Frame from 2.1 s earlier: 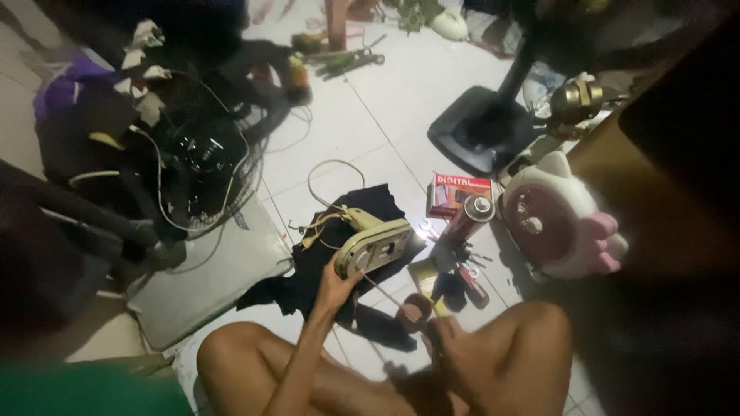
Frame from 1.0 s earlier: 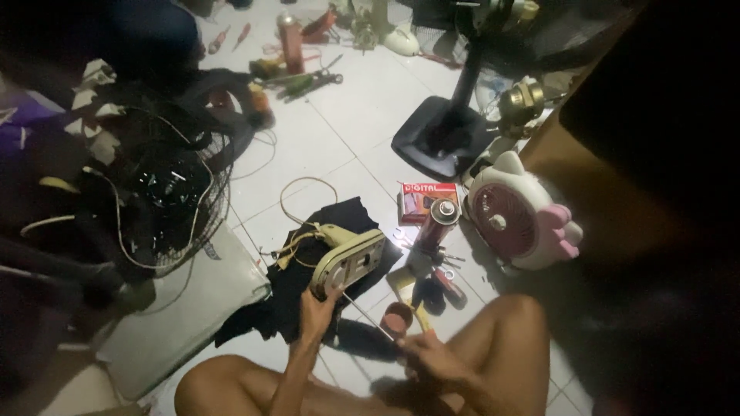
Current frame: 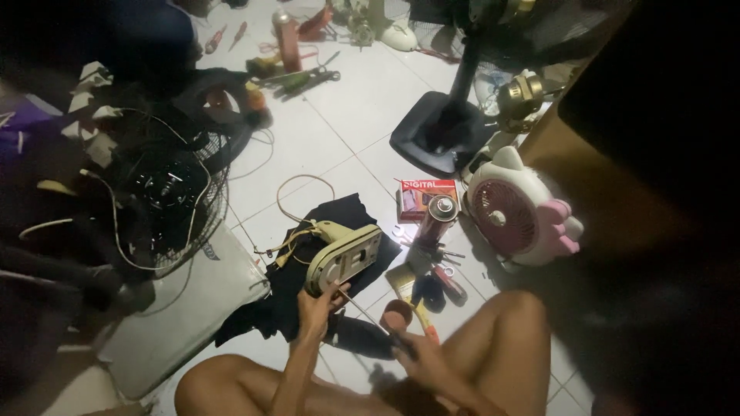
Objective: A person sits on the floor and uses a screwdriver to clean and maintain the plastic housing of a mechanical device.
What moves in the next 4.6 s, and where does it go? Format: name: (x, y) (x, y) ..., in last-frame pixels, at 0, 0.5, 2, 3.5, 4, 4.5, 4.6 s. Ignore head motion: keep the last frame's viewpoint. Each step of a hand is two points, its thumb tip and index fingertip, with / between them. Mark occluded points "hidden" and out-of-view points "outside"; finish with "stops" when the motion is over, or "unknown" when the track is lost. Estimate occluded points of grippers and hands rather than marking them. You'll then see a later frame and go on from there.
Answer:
long black-handled screwdriver: (379, 327) (381, 329) (385, 332) (375, 318) (375, 314) (385, 318) (392, 320)
left hand: (336, 285)/(331, 280) (335, 286)/(332, 280) (335, 281)/(333, 276) (321, 286)/(322, 286) (325, 271)/(312, 259) stops
right hand: (398, 337)/(392, 354) (408, 361)/(397, 336) (402, 337)/(396, 345) (393, 328)/(394, 343) (395, 326)/(397, 342) (405, 332)/(404, 350) (404, 341)/(400, 345)

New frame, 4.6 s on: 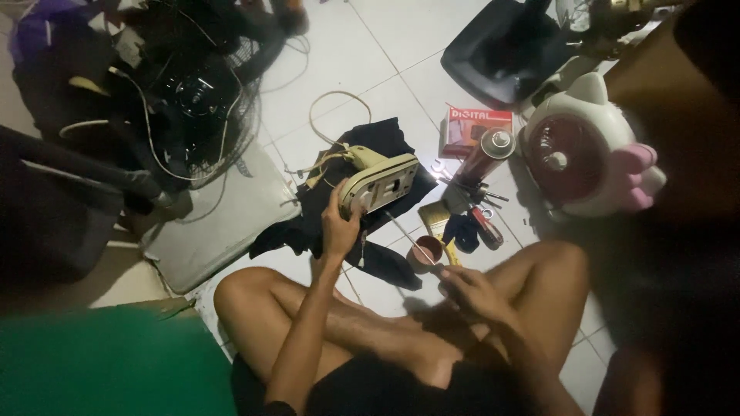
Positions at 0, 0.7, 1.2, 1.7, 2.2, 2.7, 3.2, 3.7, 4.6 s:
cream plastic fan base housing: (379, 183) (379, 165) (399, 187) (379, 208) (377, 169) (377, 182) (370, 190) (368, 204) (366, 209)
long black-handled screwdriver: (429, 257) (396, 262) (391, 274) (385, 287) stops
small dark blue rag: (460, 232) (460, 232) (460, 232) (460, 232) (460, 232) (460, 232) (460, 232) (467, 233) (444, 247)
left hand: (367, 203)/(348, 181) (342, 203)/(326, 189) (378, 243)/(351, 227) (368, 218)/(364, 199) (372, 184)/(364, 180) (362, 193)/(367, 189) (355, 196)/(357, 196) (366, 214)/(358, 205) (339, 217)/(355, 207)
right hand: (439, 279)/(434, 282) (387, 285)/(403, 252) (406, 214)/(407, 207) (409, 215)/(402, 196) (412, 273)/(401, 265) (409, 306)/(397, 297) (396, 305)/(384, 303) (464, 241)/(472, 222) (440, 258)/(447, 246)

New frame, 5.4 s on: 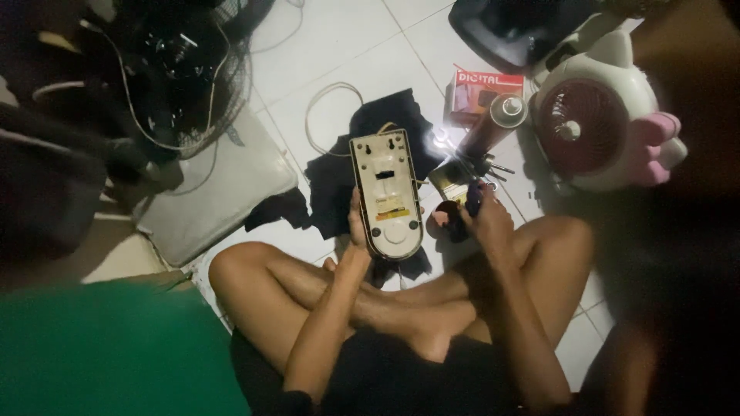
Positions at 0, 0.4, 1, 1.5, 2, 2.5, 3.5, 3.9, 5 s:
cream plastic fan base housing: (387, 193) (389, 182) (386, 189) (385, 194) (388, 196) (385, 191) (381, 189) (380, 184) (377, 180)
small dark blue rag: (472, 202) (373, 233) (358, 162) (378, 197) (360, 174) (362, 177) (365, 171) (372, 250) (387, 221)
left hand: (355, 189)/(383, 180) (355, 182)/(380, 178) (352, 182)/(376, 169) (370, 190)/(378, 198) (365, 199)/(389, 192) (367, 194)/(377, 177) (348, 183)/(375, 177) (346, 180)/(378, 170) (349, 179)/(379, 168)
right hand: (462, 210)/(482, 193) (375, 263)/(380, 229) (356, 166)/(363, 132) (387, 196)/(386, 175) (371, 199)/(367, 172) (380, 188)/(373, 185) (378, 193)/(369, 183) (390, 255)/(378, 244) (394, 246)/(389, 234)

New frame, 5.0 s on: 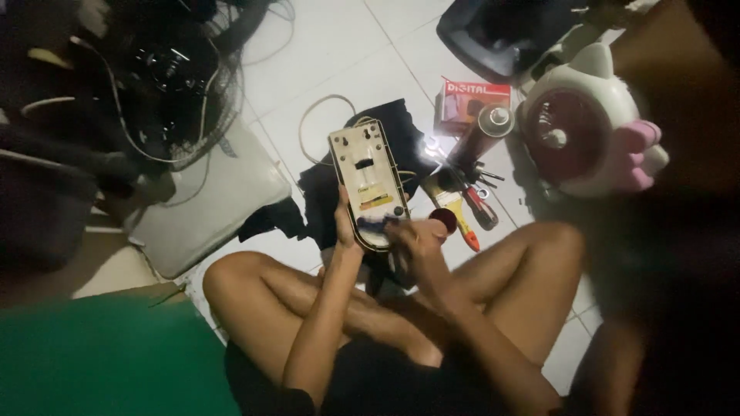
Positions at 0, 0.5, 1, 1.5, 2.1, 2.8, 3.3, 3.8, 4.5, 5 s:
cream plastic fan base housing: (369, 185) (373, 194) (374, 193) (374, 196) (374, 197) (375, 189) (378, 195) (369, 219) (384, 216) (391, 214)
small dark blue rag: (377, 226) (372, 187) (374, 229) (375, 137) (351, 134) (360, 227) (361, 230) (379, 192) (371, 191) (359, 206)
left hand: (340, 184)/(371, 173) (344, 193)/(369, 184) (344, 192)/(372, 187) (349, 195)/(372, 191) (350, 192)/(369, 184) (335, 186)/(372, 189) (345, 198)/(372, 195) (346, 209)/(337, 207) (357, 191)/(356, 181) (357, 194)/(362, 188)
right hand: (386, 251)/(380, 239) (381, 186)/(381, 179) (393, 229)/(388, 221) (377, 147)/(377, 131) (356, 134)/(348, 125) (373, 233)/(363, 222) (375, 247)/(369, 241) (385, 200)/(384, 186) (369, 208)/(370, 190) (400, 178)/(406, 172)

